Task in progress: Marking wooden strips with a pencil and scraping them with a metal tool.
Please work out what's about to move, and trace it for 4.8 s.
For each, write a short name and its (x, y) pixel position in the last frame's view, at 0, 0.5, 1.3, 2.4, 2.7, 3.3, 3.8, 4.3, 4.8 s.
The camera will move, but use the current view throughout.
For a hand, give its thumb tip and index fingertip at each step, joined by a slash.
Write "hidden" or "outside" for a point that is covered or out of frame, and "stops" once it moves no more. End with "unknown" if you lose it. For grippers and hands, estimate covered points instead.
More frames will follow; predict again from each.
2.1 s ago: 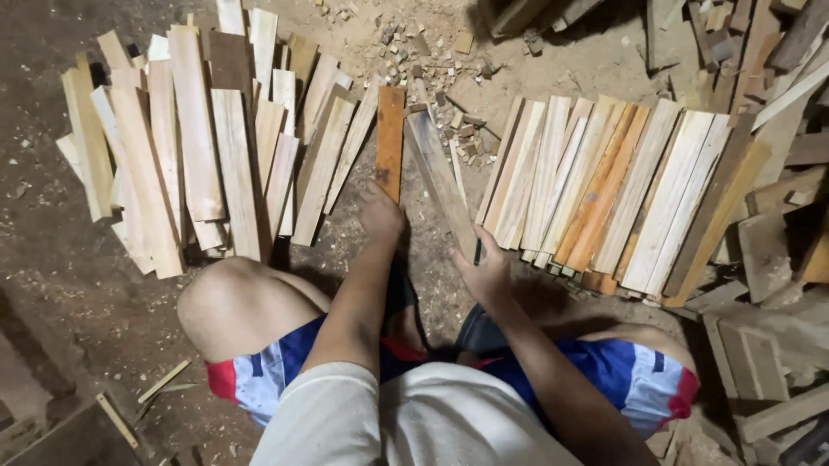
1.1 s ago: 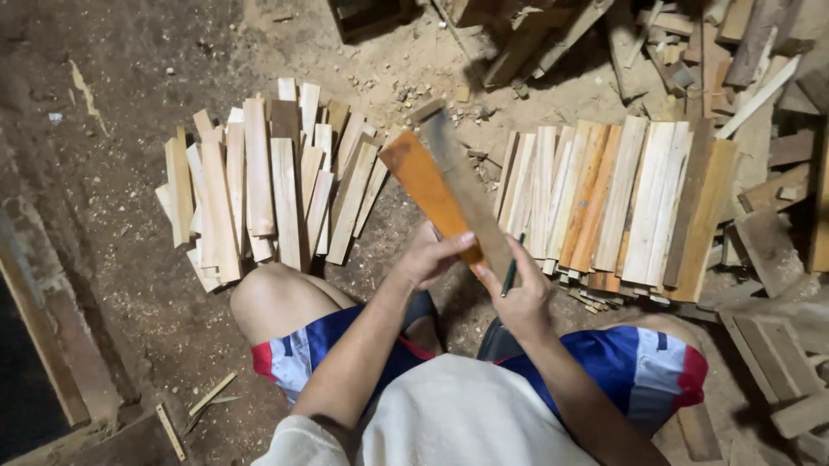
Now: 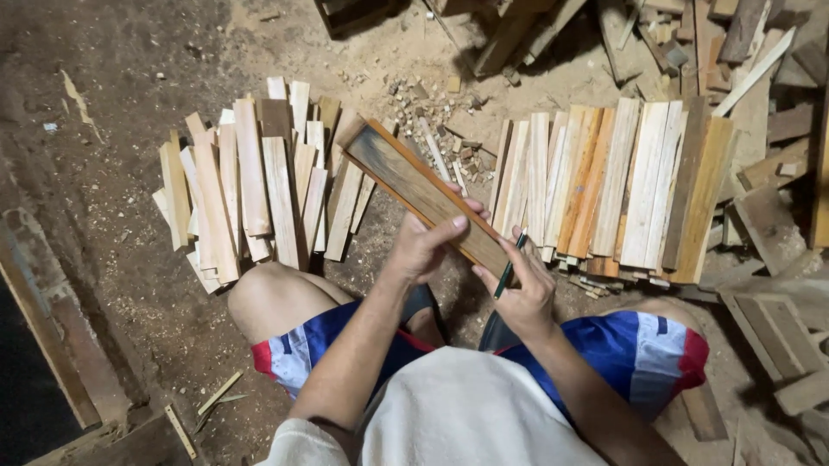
wide orange board: (427, 179) (416, 168) (430, 180) (454, 169) (428, 175) (440, 182) (443, 183) (436, 178) (427, 174)
gray wooden marking guide with end block: (421, 197) (408, 186) (431, 205) (462, 227) (425, 200) (421, 204) (426, 205) (415, 198) (411, 194)
dark green pencil: (510, 264) (529, 266) (537, 257) (532, 216) (528, 233) (508, 262) (511, 265) (514, 263) (520, 258)
left hand: (467, 221)/(458, 185) (455, 211)/(444, 171) (482, 246)/(477, 208) (503, 277)/(501, 248) (476, 237)/(470, 199) (481, 236)/(471, 182) (480, 241)/(475, 185) (473, 231)/(466, 177) (461, 222)/(451, 167)
right hand: (477, 268)/(499, 246) (494, 259)/(516, 237) (517, 229)/(492, 233) (513, 176)/(479, 175) (504, 206)/(481, 212) (473, 265)/(488, 240) (475, 266)/(491, 241) (478, 264)/(495, 240) (483, 262)/(500, 236)

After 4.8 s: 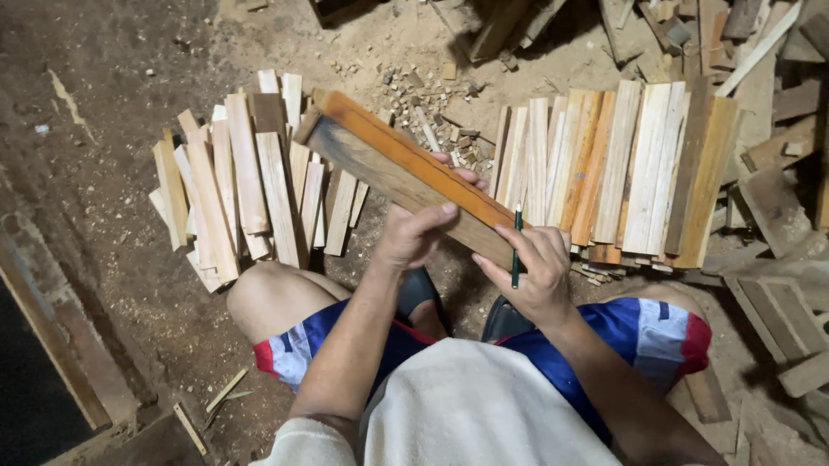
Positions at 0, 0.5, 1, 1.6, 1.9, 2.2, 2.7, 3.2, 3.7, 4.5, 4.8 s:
wide orange board: (421, 163) (405, 156) (438, 153) (430, 145) (432, 162) (396, 153) (386, 157) (417, 160) (426, 168) (429, 167) (438, 167)
gray wooden marking guide with end block: (404, 184) (387, 175) (414, 174) (432, 198) (425, 199) (387, 184) (372, 183) (404, 183) (405, 200) (411, 200) (421, 201)
dark green pencil: (517, 247) (530, 243) (526, 225) (501, 187) (527, 205) (519, 211) (546, 224) (498, 238) (495, 250) (504, 252) (551, 226)
left hand: (456, 211)/(445, 155) (428, 194)/(412, 139) (453, 214)/(450, 181) (476, 240)/(475, 202) (476, 240)/(476, 223) (444, 217)/(440, 194) (415, 204)/(409, 185) (460, 221)/(452, 160) (450, 229)/(459, 157) (455, 214)/(458, 158) (452, 212)/(446, 164)
right hand: (480, 252)/(496, 225) (488, 254)/(509, 221) (485, 239)/(496, 208) (470, 159)/(448, 165) (501, 173)/(478, 183) (491, 190)/(471, 197) (524, 199)/(504, 209) (464, 244)/(476, 211) (465, 255)/(477, 229) (472, 258)/(490, 229) (516, 214)/(515, 217)

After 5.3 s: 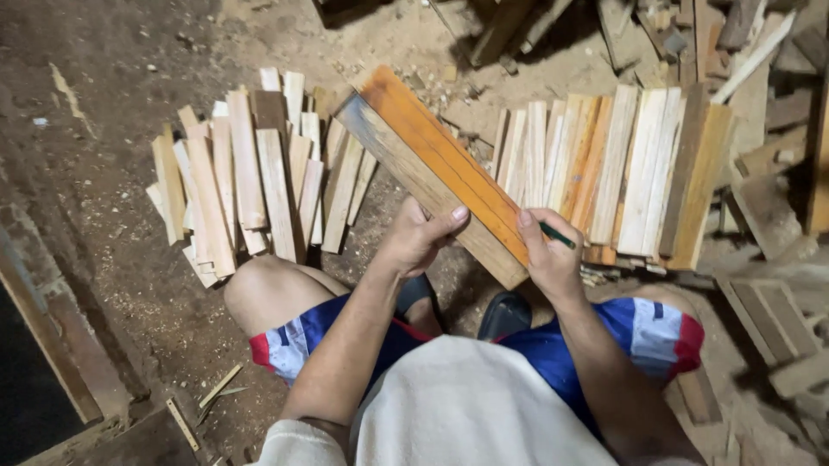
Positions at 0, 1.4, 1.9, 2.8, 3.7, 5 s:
wide orange board: (446, 166) (449, 145) (419, 143) (483, 165) (665, 170) (663, 188)
gray wooden marking guide with end block: (430, 190) (432, 192) (402, 182) (454, 176) (576, 187) (382, 191)
dark green pencil: (553, 233) (521, 204) (500, 202) (526, 225) (676, 219) (434, 243)
left hand: (465, 214)/(459, 209) (488, 247)/(486, 237) (476, 234)/(469, 228) (491, 230)/(475, 219) (595, 233)/(589, 211) (295, 219)/(284, 222)
right hand: (518, 211)/(510, 226) (492, 174)/(468, 186) (469, 177)/(448, 183) (500, 212)/(504, 197) (661, 207)/(687, 198) (402, 248)/(418, 223)

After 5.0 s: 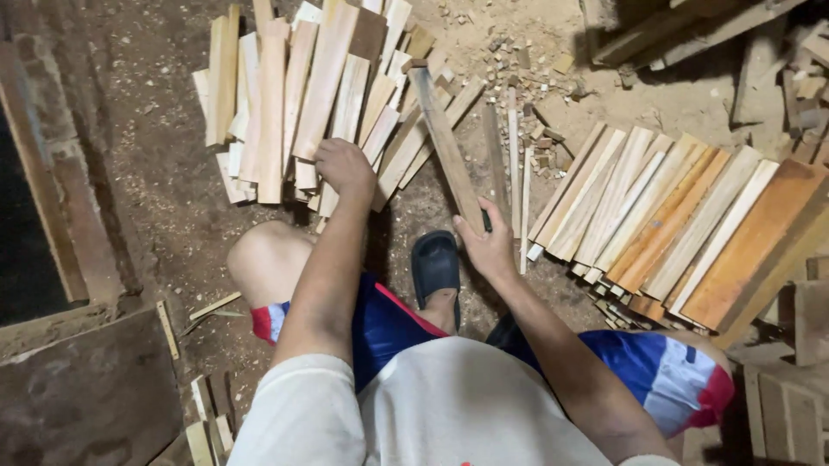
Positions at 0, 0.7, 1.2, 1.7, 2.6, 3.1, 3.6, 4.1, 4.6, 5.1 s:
gray wooden marking guide with end block: (448, 149) (492, 155) (438, 149) (415, 124) (430, 118) (506, 154) (504, 164) stops
dark green pencil: (487, 221) (503, 216) (467, 211) (442, 188) (443, 184) (498, 208) (455, 168) (405, 156) (338, 149) (445, 192)
pale cream wooden strip: (348, 104) (468, 136) (443, 143) (443, 143) (443, 143) (443, 143) (443, 143) hidden hidden hidden
dark brown wooden strip: (368, 41) (368, 41) (350, 76) (377, 103) (429, 123) stops
broad pinkish wooden strip: (325, 80) (325, 80) (325, 80) (325, 80) (328, 75) (423, 116) (454, 136) (474, 159) stops
long peach wooden strip: (272, 114) (272, 114) (272, 114) (272, 114) (272, 114) (272, 114) (272, 114) (261, 92) (270, 108) (398, 114)
yellowish wooden strip: hidden hidden hidden hidden hidden (312, 78) (312, 78) (312, 78) (307, 77) (424, 110)
left hand: (341, 146)/(329, 146) (454, 184)/(434, 172) (348, 137)/(329, 126) (399, 171)/(372, 164) (333, 136)/(312, 127) (422, 174)/(401, 169) (435, 180)/(420, 177) (292, 120)/(244, 122) (303, 146)/(264, 142) (414, 152)/(385, 141)
right hand: (453, 216)/(476, 195) (470, 207)/(494, 200) (435, 208)/(457, 195) (408, 186)/(431, 173) (417, 179)/(436, 173) (487, 205)/(507, 200) (445, 170)/(453, 164) (392, 152)/(396, 145) (321, 141)/(336, 142) (436, 186)/(438, 182)

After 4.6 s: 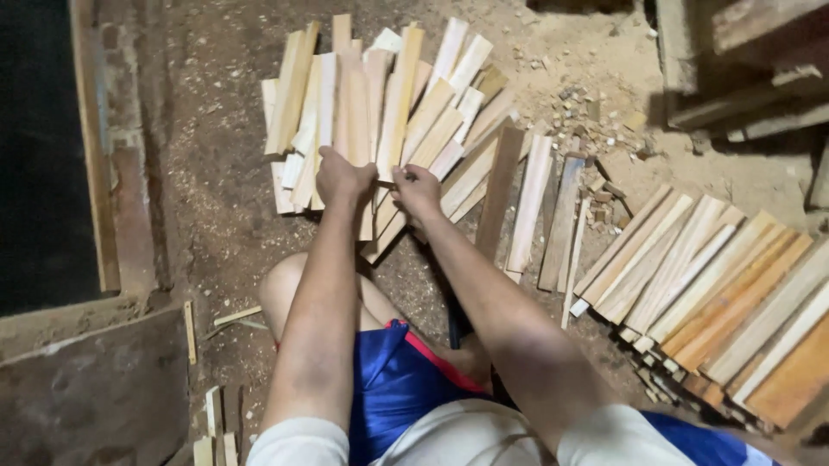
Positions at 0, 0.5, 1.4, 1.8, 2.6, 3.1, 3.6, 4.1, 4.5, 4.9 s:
dark green pencil: (409, 176) (510, 239) (550, 246) (567, 249) (449, 202) (464, 209) (542, 239) (537, 259) (534, 229) (531, 230)
long peach wooden strip: (356, 129) (489, 159) (533, 187) (533, 187) (533, 187) (533, 187) (533, 187) hidden hidden hidden
yellowish wooden strip: (399, 104) (516, 158) (553, 180) stops
narrow beige wooden strip: hidden (440, 120) (469, 178) (506, 173) (518, 160) stops
pair of tan wooden strips: (431, 129) (431, 129) (431, 129) (431, 129) (435, 127) (472, 166) (562, 208) stops
pale pink wooden strip: (438, 168) (438, 168) (438, 168) (438, 168) (438, 168) (438, 168) (438, 168) (483, 212) (461, 210) (502, 209)
left hand: (376, 170)/(337, 159) (497, 200)/(465, 181) (481, 201)/(449, 197) (491, 206)/(482, 183) (403, 177)/(388, 152) (449, 207)/(426, 182) (520, 234)/(517, 211) (448, 235)/(436, 226) (464, 211)/(433, 198) (504, 224)/(466, 201)
right hand: (396, 167)/(406, 168) (503, 231)/(503, 226) (560, 247)/(561, 240) (562, 235)/(566, 231) (440, 195)/(435, 204) (453, 202)/(458, 210) (529, 234)/(534, 229) (523, 253)/(528, 246) (518, 227)/(517, 224) (510, 231)/(510, 227)

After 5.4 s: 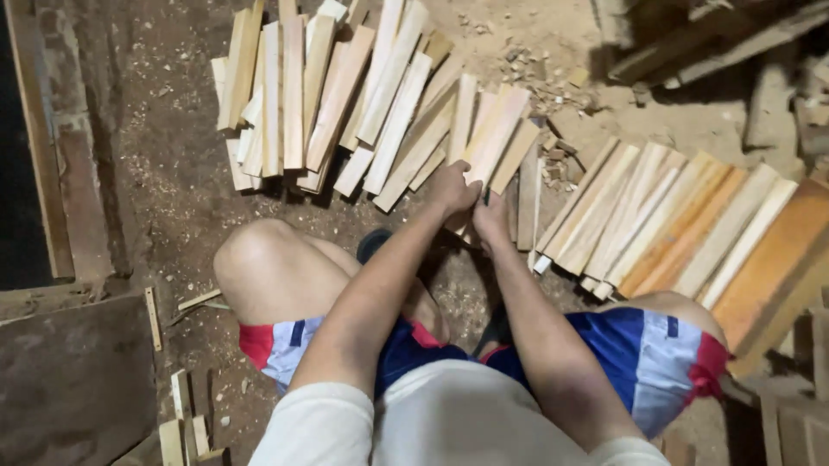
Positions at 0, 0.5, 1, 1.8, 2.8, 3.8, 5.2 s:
dark green pencil: (487, 194) (455, 169) (423, 152) (529, 176) (365, 149) (354, 161) (512, 180)
pale pink wooden strip: (494, 145) (508, 158) (508, 158) hidden hidden hidden hidden
pair of whitish wooden strips: (395, 97) (408, 78) (414, 81) (525, 131) (489, 130) stops
bunch of pale wooden strips: hidden (293, 104) (293, 104) (293, 104) (295, 88) (291, 121) (296, 103)
salmon-pink wooden strip: (339, 98) (339, 98) (339, 98) (339, 98) (339, 98) (338, 93) (510, 135)
left hand: (481, 184)/(467, 171) (399, 139)/(368, 117) (404, 150)/(383, 129) (495, 176)/(483, 152) (313, 128)/(265, 116) (330, 161)/(297, 157) (348, 153)/(307, 146)
right hand: (482, 199)/(470, 197) (429, 166)/(434, 162) (413, 143)/(412, 165) (524, 164)/(516, 178) (341, 147)/(358, 147) (329, 160)/(346, 176) (486, 175)/(518, 169)

